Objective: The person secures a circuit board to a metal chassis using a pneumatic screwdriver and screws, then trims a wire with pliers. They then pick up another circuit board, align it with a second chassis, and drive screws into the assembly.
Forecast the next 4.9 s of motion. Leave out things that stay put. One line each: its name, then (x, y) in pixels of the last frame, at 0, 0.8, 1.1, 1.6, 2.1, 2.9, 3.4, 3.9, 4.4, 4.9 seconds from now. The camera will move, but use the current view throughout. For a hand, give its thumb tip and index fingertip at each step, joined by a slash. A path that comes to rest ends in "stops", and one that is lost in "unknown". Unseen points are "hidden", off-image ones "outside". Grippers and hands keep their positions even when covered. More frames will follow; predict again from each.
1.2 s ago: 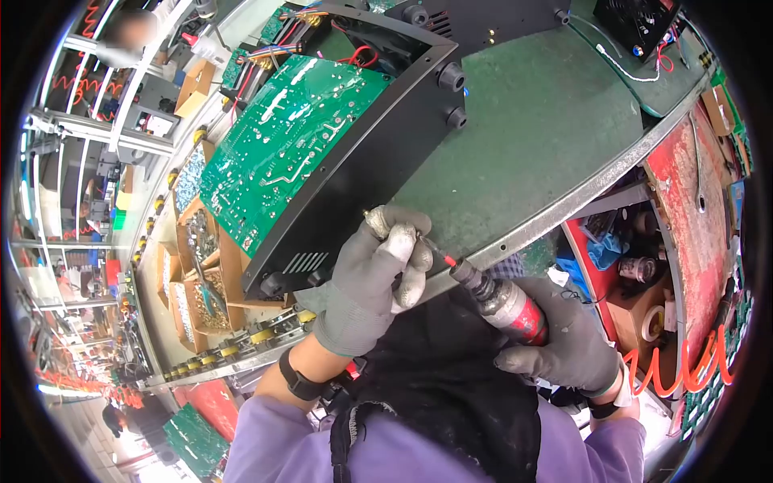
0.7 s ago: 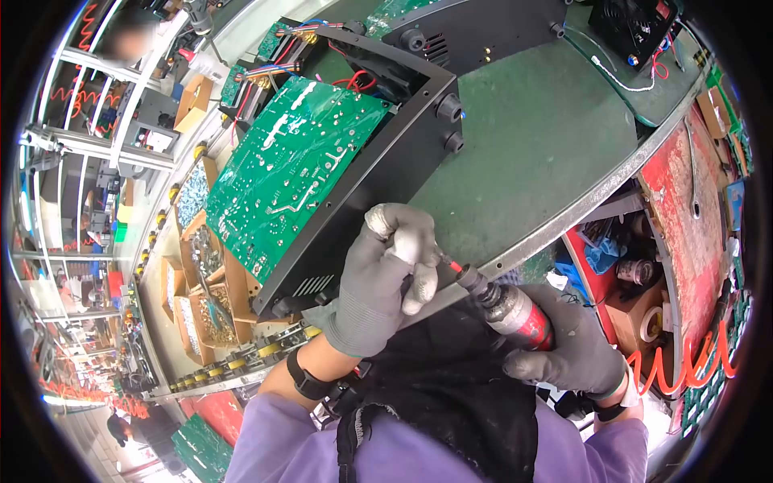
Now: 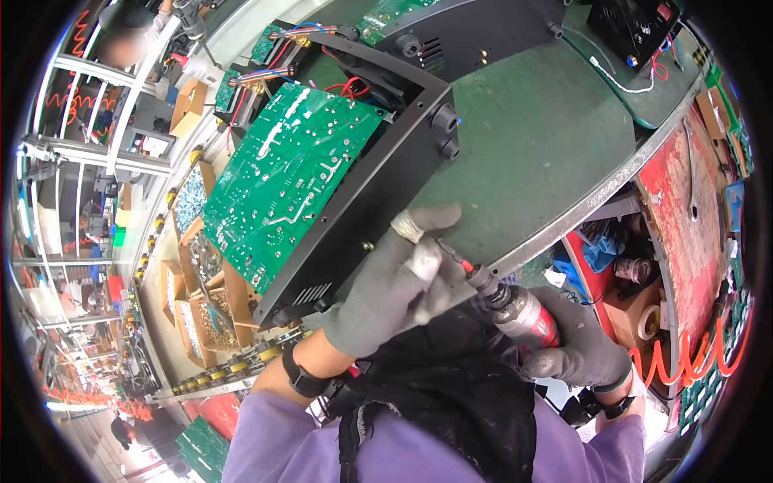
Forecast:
red and silver pneumatic screwdriver: (519, 314) (524, 203) (534, 205) (550, 212) (542, 205) (544, 186) (486, 261) (563, 248) (543, 125) (533, 113)
black metal chassis: (372, 199) (419, 193) (426, 175) (410, 152) (405, 148) (411, 172) (213, 179) (357, 56) (385, 135) (385, 135)
green circuit board: (287, 179) (303, 188) (304, 180) (306, 168) (309, 163) (316, 168) (196, 179) (240, 126) (268, 82) (268, 82)
left hand: (435, 250)/(450, 237) (270, 104)/(280, 118) (257, 99)/(269, 106) (263, 88)/(275, 100) (274, 84)/(285, 92) (284, 85)/(297, 87) (160, 215)/(174, 168) (401, 153)/(417, 127) outside outside
right hand: (521, 369)/(514, 308) (499, 274)/(537, 187) (504, 270)/(545, 186) (517, 274)/(562, 188) (514, 273)/(552, 174) (517, 257)/(566, 145) (506, 310)/(494, 232) (529, 335)/(571, 200) (511, 197)/(546, 96) (517, 176)/(528, 103)

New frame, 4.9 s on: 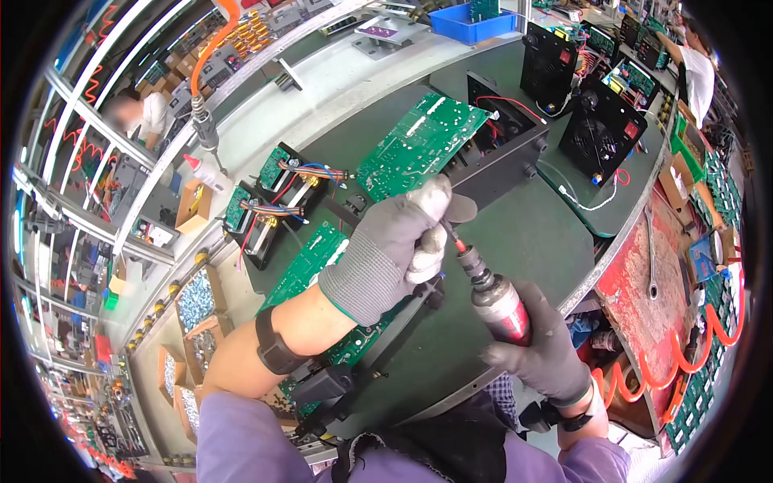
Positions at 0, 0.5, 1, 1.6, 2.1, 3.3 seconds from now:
red and silver pneumatic screwdriver: (499, 307) (528, 290) (518, 290) (472, 342) (473, 339) (484, 365)
black metal chassis: (399, 324) (387, 259) (329, 337) (306, 375) (251, 342) (251, 342)
green circuit board: (316, 278) (309, 296) (268, 297) (248, 352) (215, 311) (215, 311)
green circuit board: (420, 145) (420, 145) (420, 145) (420, 145) (420, 145) (378, 189)
left hand: (433, 185)/(464, 210) (410, 328)/(420, 266) (312, 357)/(304, 294) (277, 415)/(243, 388) (237, 365)/(197, 334) (359, 223)/(359, 208)
right hand: (483, 356)/(498, 292) (526, 323)/(525, 285) (513, 312)/(515, 280) (468, 371)/(471, 325) (468, 369)/(472, 325) (469, 408)/(482, 347)

